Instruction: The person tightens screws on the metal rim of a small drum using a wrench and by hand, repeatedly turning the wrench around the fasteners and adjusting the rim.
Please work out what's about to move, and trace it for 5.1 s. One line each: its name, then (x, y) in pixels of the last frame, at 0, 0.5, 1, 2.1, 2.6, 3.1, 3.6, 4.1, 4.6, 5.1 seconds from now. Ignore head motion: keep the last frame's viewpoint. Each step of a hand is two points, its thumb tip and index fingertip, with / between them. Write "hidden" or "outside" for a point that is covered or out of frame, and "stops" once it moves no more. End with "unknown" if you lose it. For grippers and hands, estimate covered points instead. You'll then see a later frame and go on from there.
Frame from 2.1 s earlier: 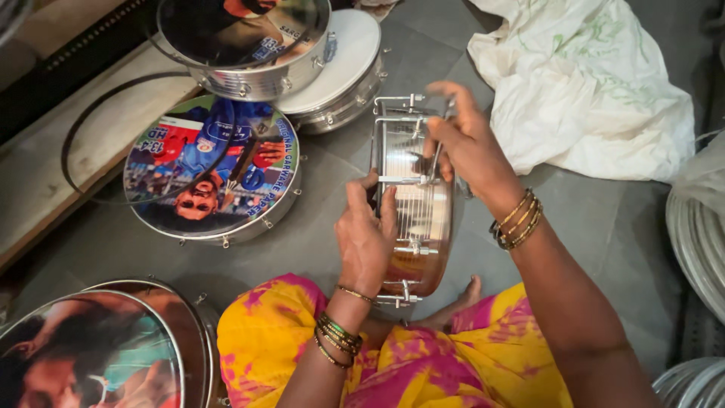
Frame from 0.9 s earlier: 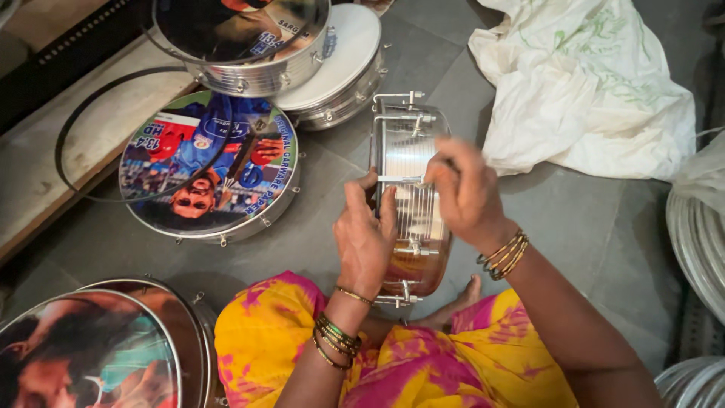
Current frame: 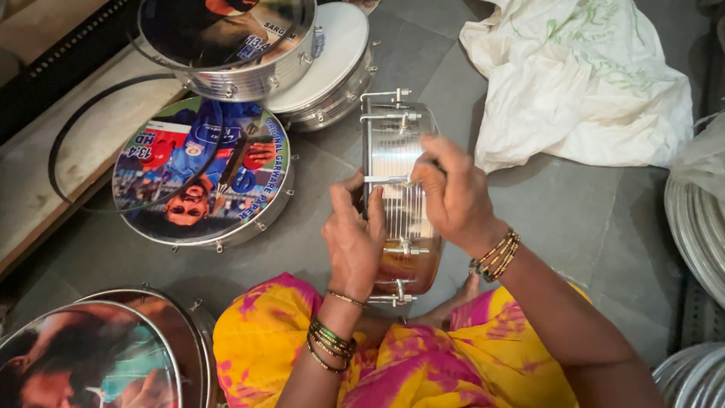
small ribbed steel drum with tension hooks: (402, 199) (398, 196) (397, 196) (388, 194) (402, 194) (419, 209) (409, 205) (398, 219) (392, 216) (383, 224)
small steel wrench: (429, 162) (427, 132) (416, 164) (411, 159) (436, 141) (457, 149) (457, 156) (462, 212) hidden hidden
left hand: (378, 190)/(357, 178) (371, 191)/(352, 181) (371, 190)/(349, 180) (364, 189)/(343, 181) (382, 184)/(360, 172) (387, 188)/(363, 172) (407, 128)/(358, 111) (386, 150)/(339, 128) (376, 161)/(334, 139) (360, 178)/(314, 151)
right hand: (424, 163)/(429, 133) (418, 110)/(413, 86) (411, 168)/(414, 147) (407, 163)/(412, 140) (435, 128)/(440, 96) (453, 132)/(460, 99) (450, 150)/(465, 112) (466, 205)/(478, 162) (462, 172)/(455, 170) (410, 197)/(408, 196)

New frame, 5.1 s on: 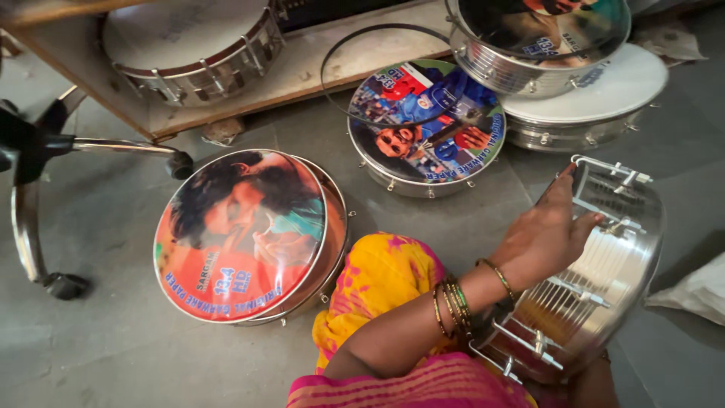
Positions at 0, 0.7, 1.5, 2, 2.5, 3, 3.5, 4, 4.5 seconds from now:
small ribbed steel drum with tension hooks: (583, 272) (607, 266) (623, 268) (652, 272) (656, 261) (656, 261) (654, 258) (653, 258) (649, 262)
small steel wrench: hidden hidden outside outside (724, 314) outside outside outside outside
left hand: (599, 219)/(564, 169) (578, 276)/(568, 223) (645, 256)/(659, 208) (659, 246)/(647, 186) (647, 236)/(644, 185) (656, 241)/(647, 190) (645, 240)/(636, 191) (645, 238)/(643, 183) (647, 243)/(643, 187)
right hand: (573, 268)/(569, 265) (589, 263)/(584, 265) outside outside (713, 313)/outside outside outside outside outside

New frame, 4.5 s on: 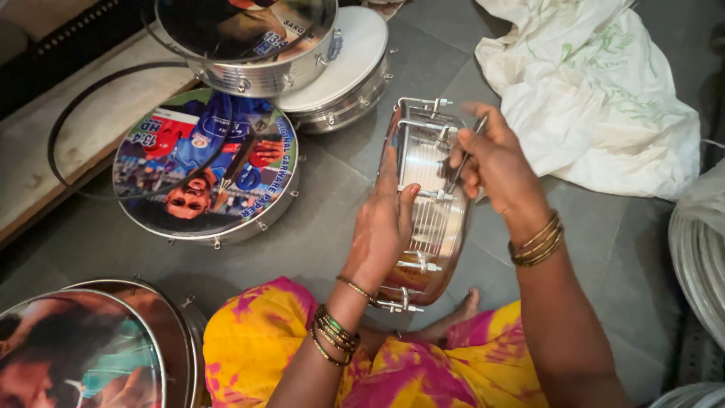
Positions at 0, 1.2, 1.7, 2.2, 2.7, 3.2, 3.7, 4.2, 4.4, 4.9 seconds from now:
small steel wrench: (467, 154) hidden (489, 145) (467, 170) (468, 198) (457, 154) (471, 176) (487, 164) (460, 205) (456, 151)
left hand: (415, 189)/(387, 145) (416, 193)/(391, 158) (429, 202)/(383, 144) (410, 199)/(371, 146) (411, 196)/(372, 144) (416, 196)/(378, 145) (414, 198)/(382, 144) stops

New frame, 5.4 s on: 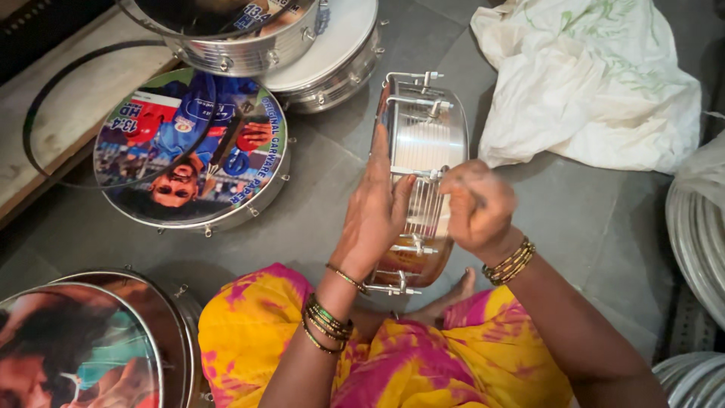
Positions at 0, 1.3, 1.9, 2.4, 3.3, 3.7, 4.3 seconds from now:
small steel wrench: (464, 188) (450, 129) (471, 173) (478, 123) (454, 125) (464, 176) (458, 129)
right hand: (457, 172)/(472, 158) (440, 111)/(431, 93) (468, 154)/(480, 130) (470, 107)/(472, 77) (447, 105)/(444, 77) (464, 168)/(480, 140) (452, 106)/(448, 81)

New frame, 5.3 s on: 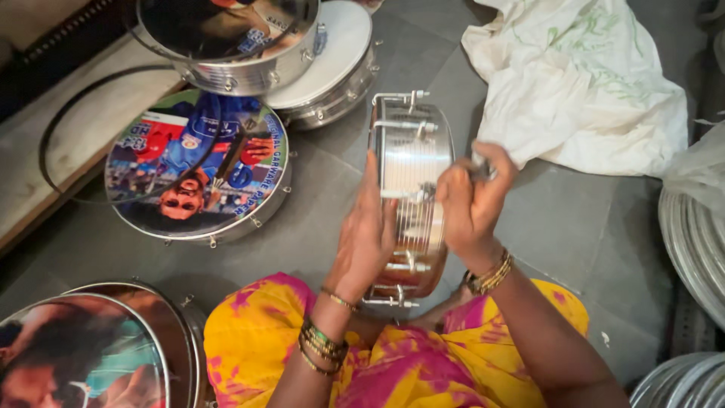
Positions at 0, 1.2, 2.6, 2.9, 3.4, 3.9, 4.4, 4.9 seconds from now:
small ribbed steel drum with tension hooks: (409, 198) (422, 238) (410, 231) stops
small steel wrench: (459, 179) (519, 248) (479, 234) (458, 189) (483, 247) (489, 179) (469, 212) (491, 220)
left hand: (393, 203)/(365, 153) (413, 238)/(414, 227) (404, 244)/(369, 196) (409, 244)/(375, 195) (406, 243)/(367, 199) (403, 244)/(369, 204) stops
right hand: (456, 175)/(475, 149) (517, 246)/(550, 229) (471, 226)/(489, 206) (456, 168)/(453, 143) (475, 238)/(498, 223) (476, 174)/(486, 137) (462, 206)/(476, 172) (475, 208)/(491, 178)

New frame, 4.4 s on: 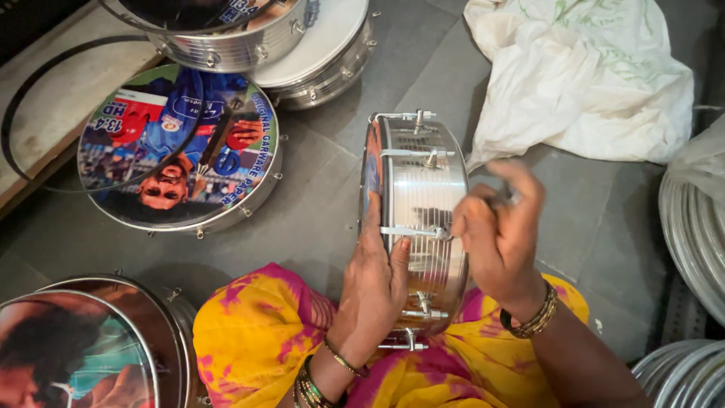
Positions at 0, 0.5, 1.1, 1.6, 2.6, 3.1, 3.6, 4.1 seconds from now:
small steel wrench: (481, 213) (507, 224) (457, 187) (487, 229) (472, 203) (498, 215) (453, 186) (482, 240)
right hand: (473, 205)/(492, 168) (490, 209)/(510, 177) (449, 163)/(441, 135) (476, 222)/(498, 193) (464, 189)/(471, 153) (483, 206)/(504, 173) (443, 168)/(439, 143) (476, 233)/(496, 216)

